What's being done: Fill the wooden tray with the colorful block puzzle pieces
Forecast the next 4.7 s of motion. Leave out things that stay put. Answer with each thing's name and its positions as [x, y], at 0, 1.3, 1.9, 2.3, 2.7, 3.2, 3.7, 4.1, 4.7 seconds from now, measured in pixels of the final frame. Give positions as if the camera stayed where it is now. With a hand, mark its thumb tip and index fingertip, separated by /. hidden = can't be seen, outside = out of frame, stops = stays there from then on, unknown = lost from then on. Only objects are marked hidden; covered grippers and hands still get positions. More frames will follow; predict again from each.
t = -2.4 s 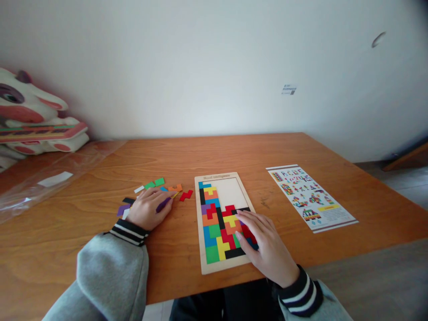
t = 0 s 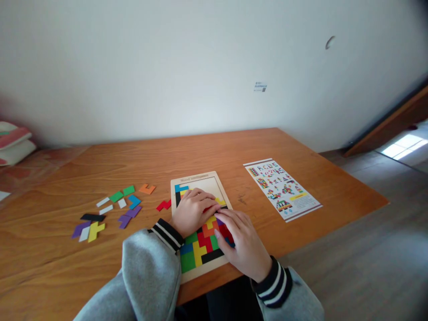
black straight puzzle piece: [93, 218] [93, 218] [95, 218] [112, 210] [192, 198] [213, 194] [217, 190] [218, 190] [219, 195]
left hand: [219, 207]/[218, 206] [107, 218]/[96, 204] [105, 218]/[89, 204] [122, 214]/[102, 197] [197, 204]/[195, 190] [216, 201]/[217, 195] [210, 205]/[222, 191] [207, 210]/[224, 191] [188, 209]/[206, 201]
right hand: [220, 231]/[214, 216] [218, 238]/[216, 221] [218, 240]/[217, 220] [218, 235]/[216, 218] [223, 228]/[220, 214] [223, 228]/[219, 216] [222, 229]/[219, 216] [222, 228]/[218, 215] [218, 232]/[213, 216]

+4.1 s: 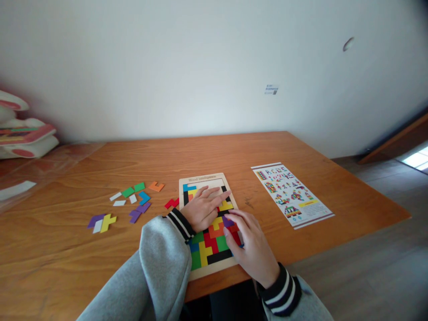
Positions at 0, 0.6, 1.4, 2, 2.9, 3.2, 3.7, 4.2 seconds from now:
yellow branched puzzle piece: [108, 222] [108, 222] [108, 222] [108, 222] [109, 225] [113, 220] [199, 186] [214, 186]
left hand: [213, 211]/[231, 193] [196, 208]/[213, 202] [199, 221]/[215, 216] [201, 221]/[213, 216] [107, 233]/[112, 216] [114, 230]/[113, 210] [202, 194]/[196, 183] [212, 182]/[213, 178]

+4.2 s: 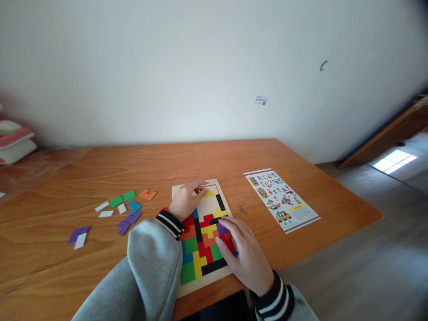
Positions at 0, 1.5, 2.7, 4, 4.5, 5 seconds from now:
left hand: [206, 189]/[208, 185] [210, 204]/[213, 197] [212, 207]/[214, 198] [200, 203]/[212, 194] [152, 216]/[164, 206] [112, 236]/[119, 215]
right hand: [221, 239]/[219, 222] [220, 239]/[217, 230] stops

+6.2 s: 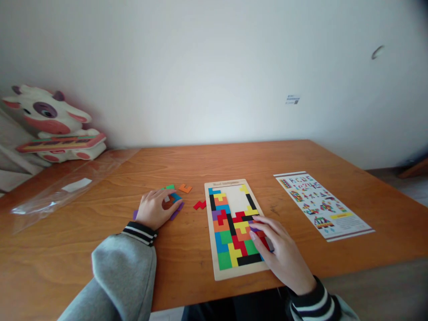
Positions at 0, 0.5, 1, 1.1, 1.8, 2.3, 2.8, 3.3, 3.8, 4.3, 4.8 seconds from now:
left hand: [181, 200]/[175, 192] [181, 197]/[177, 193] [182, 194]/[177, 191] [182, 195]/[177, 191] [182, 196]/[178, 191] [176, 188]/[171, 183] [178, 186]/[174, 184] [179, 187]/[174, 181] [176, 185]/[174, 180] [201, 187]/[203, 183] [238, 203]/[239, 202]

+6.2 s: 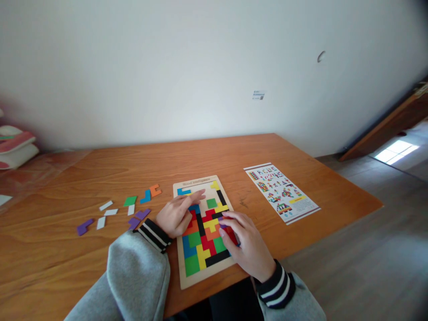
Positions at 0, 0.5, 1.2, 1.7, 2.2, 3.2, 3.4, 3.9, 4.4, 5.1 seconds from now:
small white rectangular puzzle piece: [131, 210] [131, 210] [131, 210] [131, 210] [133, 213] [146, 205] [184, 200] [205, 208] [203, 209] [203, 211]
left hand: [186, 213]/[204, 190] [188, 213]/[207, 195] [163, 209]/[173, 201] [127, 215]/[131, 209] [132, 218]/[136, 212] [142, 210]/[144, 200] [182, 206]/[181, 200] [204, 211]/[207, 208] [196, 212]/[207, 204] [196, 218]/[209, 211]

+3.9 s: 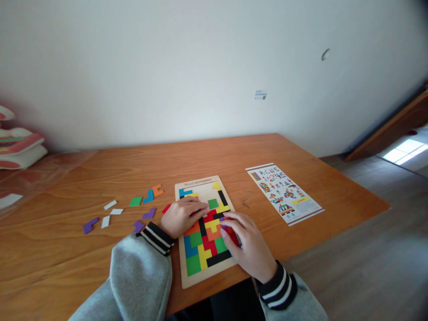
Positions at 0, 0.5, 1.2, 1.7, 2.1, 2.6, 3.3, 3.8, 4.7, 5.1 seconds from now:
left hand: [206, 211]/[209, 208] [198, 212]/[209, 204] [198, 218]/[211, 211] [199, 213]/[204, 201] [199, 212]/[204, 202] [198, 211]/[203, 202] [151, 220]/[153, 208] [159, 216]/[158, 206] [199, 211]/[212, 202] [197, 210]/[210, 200]
right hand: [226, 231]/[220, 224] [225, 231]/[220, 225] [225, 231]/[220, 225] [214, 228]/[210, 214] [208, 227]/[206, 209] [212, 227]/[208, 213] [217, 236]/[210, 225] stops

